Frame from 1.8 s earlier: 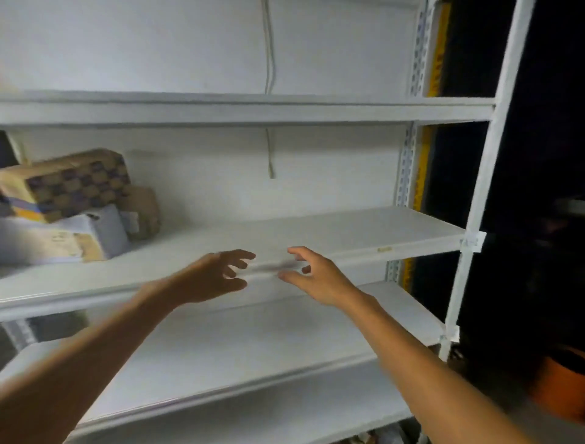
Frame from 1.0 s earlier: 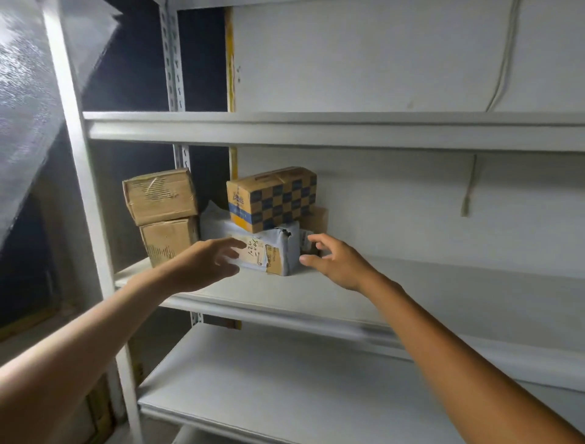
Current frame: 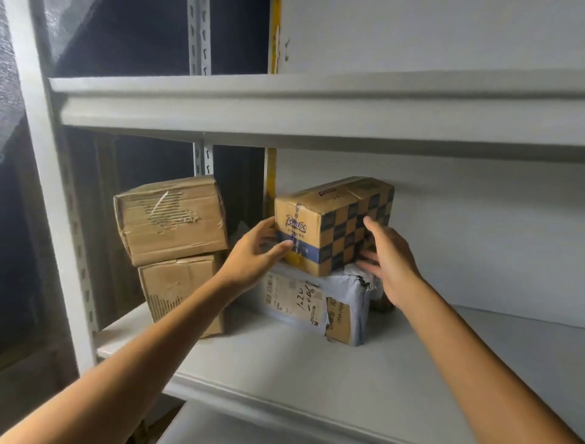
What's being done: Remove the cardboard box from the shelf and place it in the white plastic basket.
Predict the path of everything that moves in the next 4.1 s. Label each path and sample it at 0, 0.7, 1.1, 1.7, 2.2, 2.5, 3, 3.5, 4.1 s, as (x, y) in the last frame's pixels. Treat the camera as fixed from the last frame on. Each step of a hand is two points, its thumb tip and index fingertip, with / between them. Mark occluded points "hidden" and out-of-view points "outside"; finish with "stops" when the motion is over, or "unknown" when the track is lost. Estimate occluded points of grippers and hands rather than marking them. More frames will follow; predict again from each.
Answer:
blue checkered cardboard box: (333, 224) (463, 266) outside hidden hidden hidden hidden hidden hidden
left hand: (293, 242)/(286, 219) (434, 297)/(420, 264) outside unknown
right hand: (363, 221)/(362, 225) (527, 258)/(492, 257) outside unknown

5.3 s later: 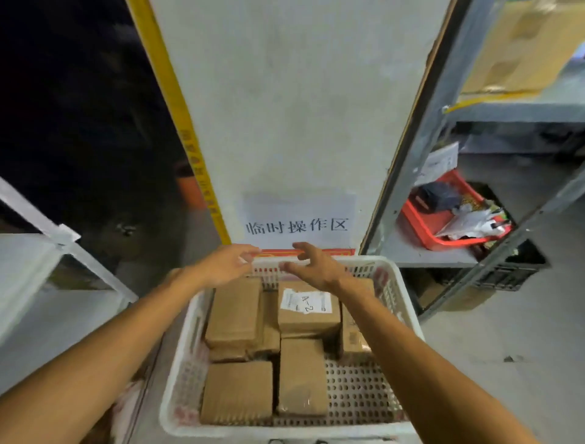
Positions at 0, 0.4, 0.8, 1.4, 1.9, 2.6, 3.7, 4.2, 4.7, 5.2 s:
left hand: (252, 264)/(260, 250) (7, 347)/(17, 312) unknown
right hand: (280, 264)/(293, 246) (81, 309)/(89, 263) unknown

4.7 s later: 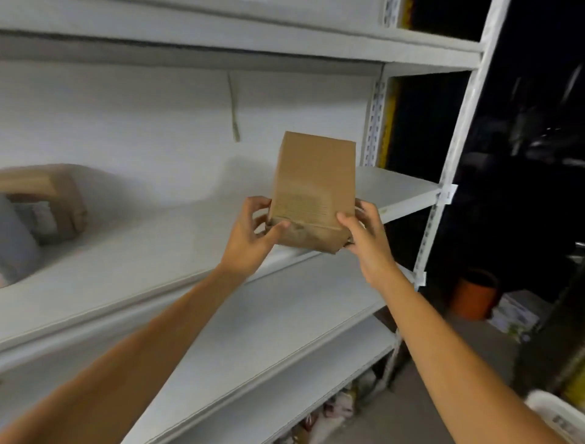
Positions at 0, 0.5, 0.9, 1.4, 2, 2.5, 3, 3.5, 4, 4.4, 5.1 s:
brown cardboard box with torn patch: (314, 191) (471, 237) outside outside outside outside outside outside outside hidden hidden
left hand: (287, 222)/(275, 205) (433, 254)/(431, 224) (569, 434)/(578, 411) outside outside outside outside outside outside (384, 291)/(385, 261) outside
right hand: (339, 214)/(345, 198) (485, 277)/(505, 256) outside outside outside outside outside outside outside (445, 290)/(437, 255) (109, 336)/(106, 275)

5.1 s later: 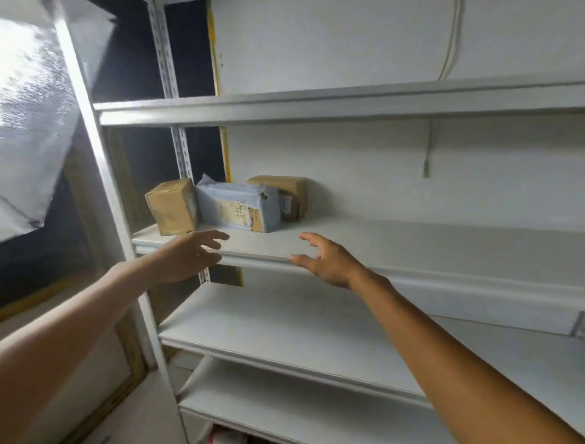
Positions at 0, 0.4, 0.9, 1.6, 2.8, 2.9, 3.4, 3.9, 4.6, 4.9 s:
brown cardboard box with taped seam: (173, 207) (173, 207) (173, 207) (171, 203) (203, 202) (224, 197) (387, 205) outside hidden hidden
left hand: (219, 256)/(229, 238) (193, 232)/(204, 215) (157, 214)/(161, 194) (157, 197)/(155, 186) (195, 210)/(186, 188) (218, 206)/(208, 183) (380, 214)/(383, 186) outside outside outside
right hand: (290, 257)/(299, 233) (252, 231)/(263, 211) (203, 205)/(207, 194) (183, 186)/(182, 192) (213, 217)/(220, 207) (236, 214)/(245, 203) (400, 229)/(420, 218) outside unknown

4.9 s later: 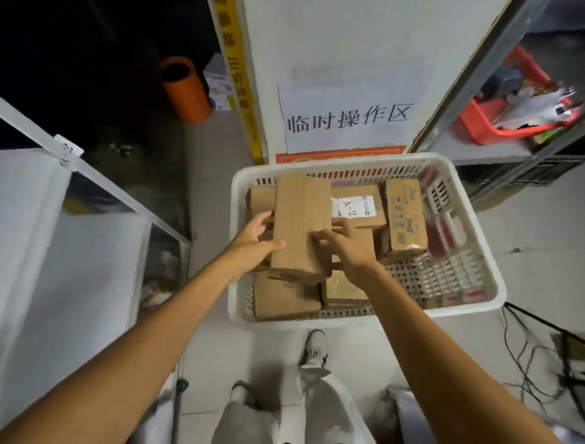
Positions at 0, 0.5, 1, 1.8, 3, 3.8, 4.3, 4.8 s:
brown cardboard box with taped seam: (302, 227) (292, 260) (317, 239) (269, 196) stops
left hand: (285, 242)/(270, 209) (275, 278)/(276, 243) (306, 255)/(293, 222) (264, 220)/(252, 192) outside unknown
right hand: (314, 233)/(324, 226) (289, 248)/(300, 250) (319, 231)/(339, 228) (282, 211)/(288, 198) outside unknown

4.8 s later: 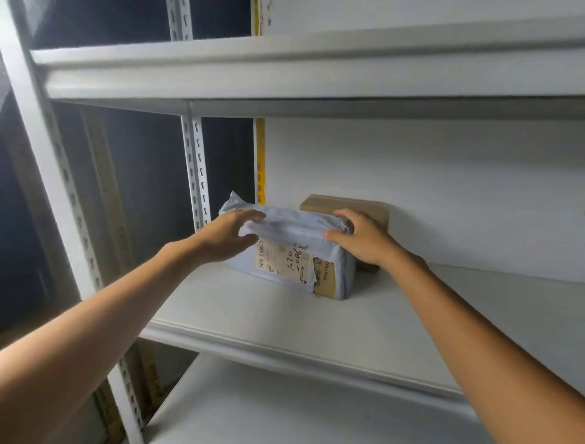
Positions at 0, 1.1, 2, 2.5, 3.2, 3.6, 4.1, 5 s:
gray plastic-wrapped parcel: (288, 250) (272, 246) (536, 361) hidden hidden hidden hidden hidden
left hand: (258, 234)/(267, 215) (250, 230)/(247, 211) (436, 319)/(416, 267) outside unknown
right hand: (324, 230)/(331, 212) (301, 256)/(320, 229) outside unknown

